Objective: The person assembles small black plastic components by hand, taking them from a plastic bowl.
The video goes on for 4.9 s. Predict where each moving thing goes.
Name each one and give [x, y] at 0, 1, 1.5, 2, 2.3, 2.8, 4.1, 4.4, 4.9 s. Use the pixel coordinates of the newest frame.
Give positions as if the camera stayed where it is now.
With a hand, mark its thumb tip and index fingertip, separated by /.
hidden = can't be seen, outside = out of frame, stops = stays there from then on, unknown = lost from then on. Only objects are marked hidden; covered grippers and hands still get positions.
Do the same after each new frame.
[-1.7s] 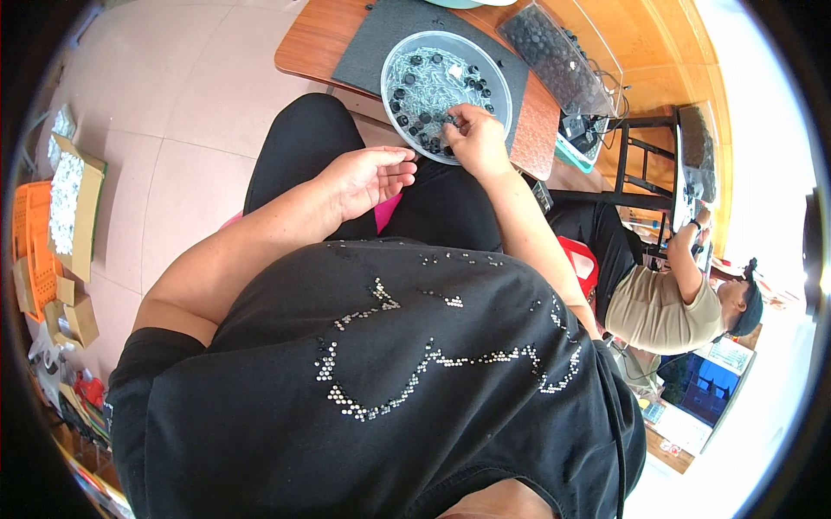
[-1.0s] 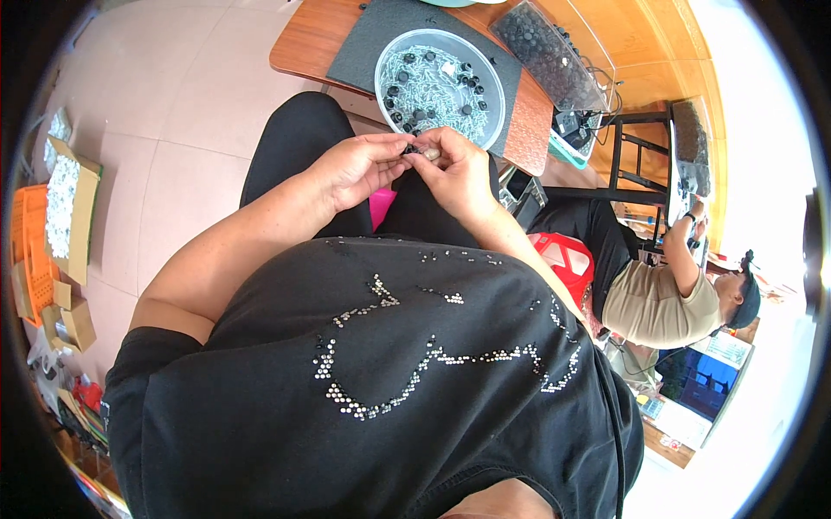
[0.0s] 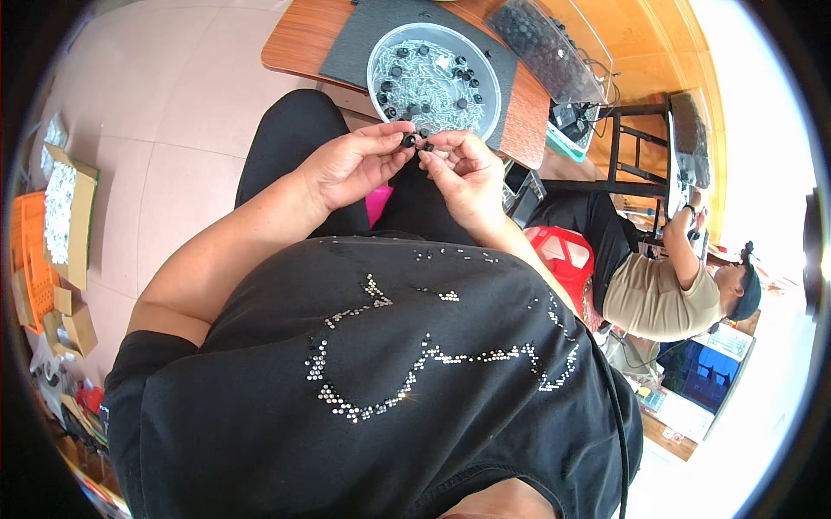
black plastic round cap: [408, 140] [411, 150] [411, 157] [413, 160] [413, 160] [414, 160] hidden hidden hidden
small black plastic insert: hidden hidden hidden hidden hidden hidden hidden [468, 94] [392, 156]
left hand: [397, 130]/[413, 125] [402, 135]/[423, 134] [408, 142]/[429, 138] [408, 148]/[429, 144] [408, 147]/[429, 146] [411, 147]/[433, 143] [381, 140]/[396, 138] [384, 143]/[397, 139] [391, 135]/[405, 137]
right hand: [429, 155]/[432, 137] [411, 160]/[421, 139] [411, 168]/[415, 149] [409, 173]/[421, 160] [412, 172]/[424, 160] [413, 170]/[418, 156] [565, 41]/[562, 39] [468, 96]/[475, 92] [402, 149]/[405, 139]

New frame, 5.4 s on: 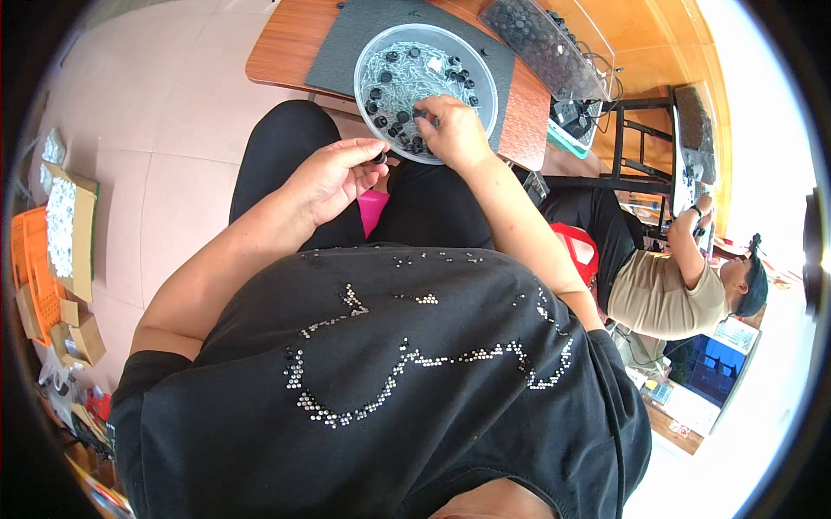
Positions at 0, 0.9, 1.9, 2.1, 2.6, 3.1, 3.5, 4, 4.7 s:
right hand: [428, 117]/[425, 103] [460, 98]/[458, 94] [458, 91]/[459, 91] [459, 94]/[465, 96] [462, 94]/[464, 98] [416, 129]/[413, 129] [408, 139]/[408, 141] [406, 144]/[406, 146] [407, 155]/[407, 152]

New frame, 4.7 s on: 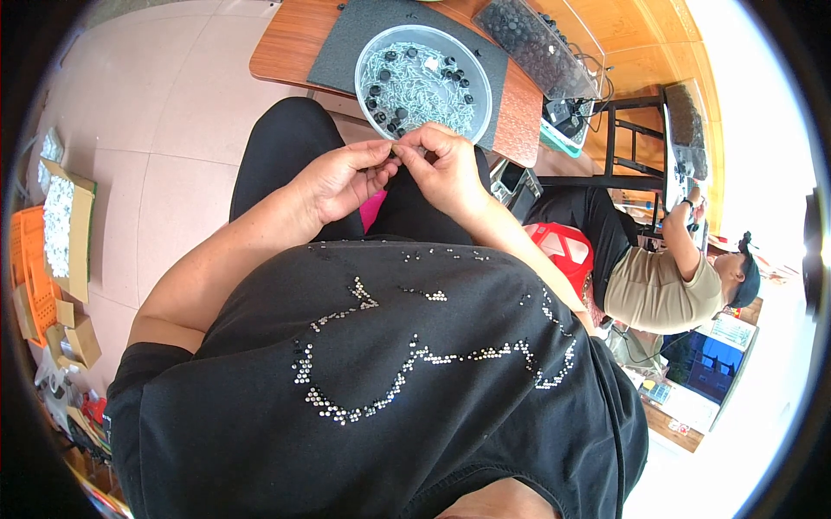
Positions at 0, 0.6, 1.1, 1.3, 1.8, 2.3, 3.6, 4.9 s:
small black plastic insert: [392, 153] [393, 153] [407, 146] [408, 146] [399, 152] [402, 150] [401, 154] hidden
black plastic round cap: hidden hidden [367, 164] [373, 153] [381, 144] [380, 144] [390, 149] [402, 156]
left hand: [388, 142]/[400, 145] [384, 138]/[397, 141] [373, 151]/[389, 145] [377, 144]/[395, 133] [382, 138]/[401, 127] [376, 130]/[398, 132] [385, 135]/[398, 133] [392, 146]/[416, 135]
right hand: [407, 147]/[407, 145] [399, 155]/[400, 135] [409, 152]/[414, 135] [410, 153]/[416, 139] [402, 158]/[408, 144] [406, 155]/[411, 143] [403, 156]/[409, 145] [400, 166]/[399, 142]

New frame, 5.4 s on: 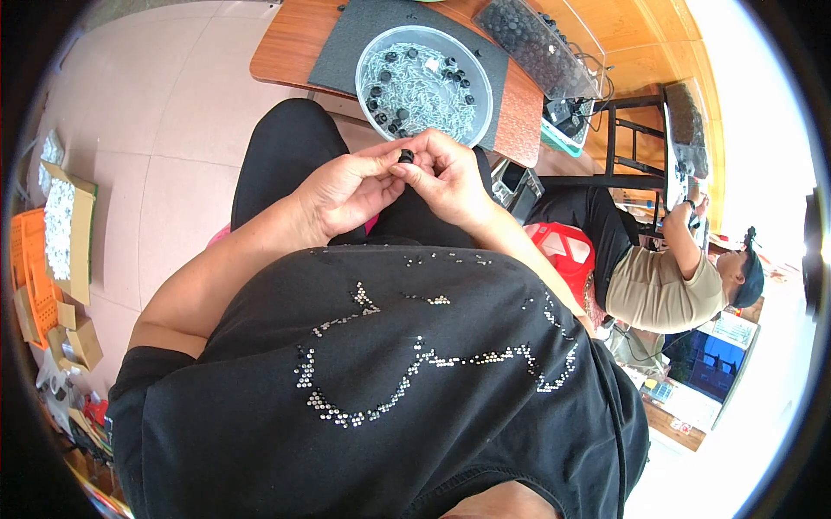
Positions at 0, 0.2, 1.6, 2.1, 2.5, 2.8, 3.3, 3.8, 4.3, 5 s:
small black plastic insert: hidden hidden hidden [412, 125] [384, 149] [389, 157] [375, 152] [362, 148] [342, 128] hidden
left hand: [398, 152]/[419, 142] [398, 154]/[417, 147] [372, 149]/[386, 146] [380, 146]/[391, 145] [380, 142]/[392, 143] [382, 149]/[392, 149] [387, 156]/[393, 153] [362, 142]/[368, 141] [348, 120]/[352, 126] [334, 111]/[333, 119]
right hand: [401, 163]/[408, 154] [402, 165]/[412, 158] [411, 126]/[403, 114] [415, 131]/[417, 125] [416, 133]/[411, 124] [442, 85]/[440, 81] [444, 88]/[446, 86] [437, 106]/[430, 103] [471, 113]/[469, 113] [503, 239]/[502, 236]

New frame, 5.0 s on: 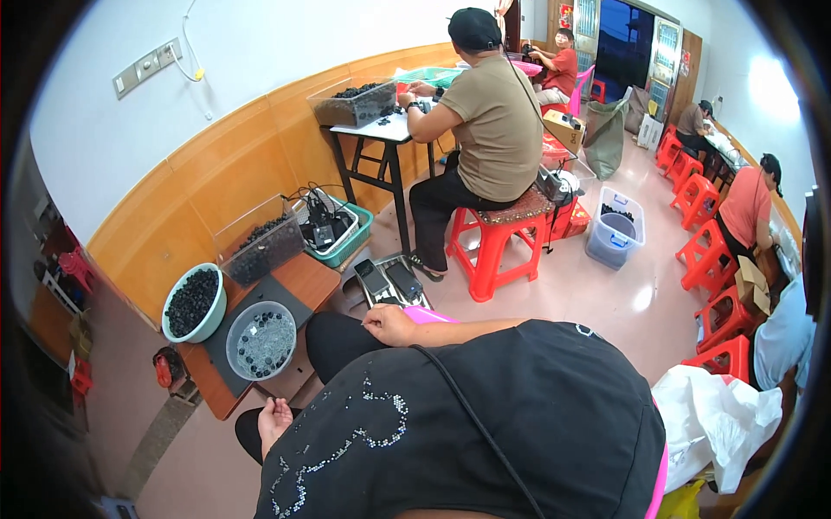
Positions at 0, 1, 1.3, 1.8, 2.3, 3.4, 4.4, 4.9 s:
small black plastic insert: hidden hidden hidden [266, 380] [270, 382] hidden [279, 326] [273, 336]
left hand: [271, 393]/[276, 396] [277, 395]/[277, 389] [272, 390]/[275, 379] [259, 382]/[264, 372] [263, 383]/[269, 373] [278, 370]/[282, 368] [253, 347]/[254, 342] [261, 346]/[264, 337]
right hand: [371, 322]/[371, 321] [376, 348]/[374, 342] [382, 342]/[378, 337] [264, 362]/[264, 363] [272, 371]/[273, 370] [290, 357]/[281, 352] [281, 329]/[277, 323] [279, 337]/[275, 329]

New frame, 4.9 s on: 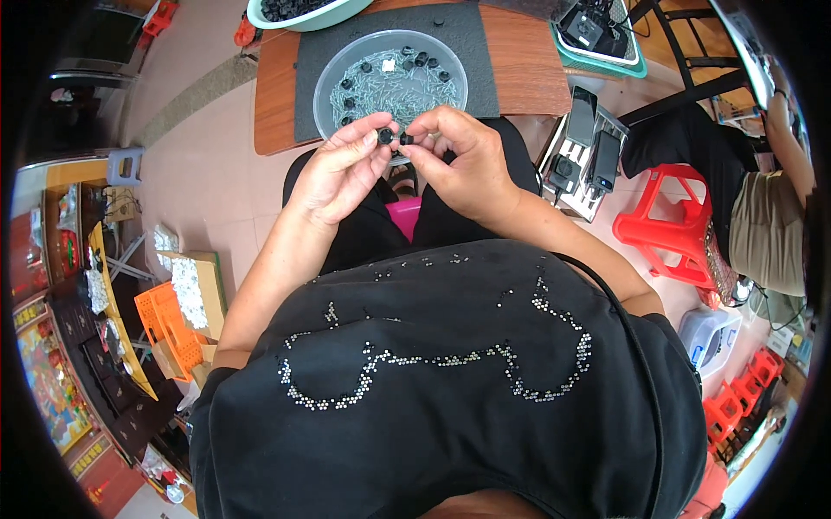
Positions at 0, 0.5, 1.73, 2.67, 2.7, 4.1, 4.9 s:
black plastic round cap: [384, 135] [399, 137] [397, 157] [402, 156] [402, 156] [404, 148] [402, 146]
left hand: [371, 132]/[389, 114] [385, 137]/[401, 119] [380, 149]/[401, 120] [389, 146]/[411, 121] [389, 146]/[412, 122] [391, 141]/[406, 115] [388, 137]/[409, 109]
right hand: [413, 147]/[419, 131] [412, 148]/[419, 132] [401, 173]/[402, 149] [402, 172]/[398, 150] [402, 172]/[399, 151] [405, 153]/[394, 144] [401, 160]/[390, 139]

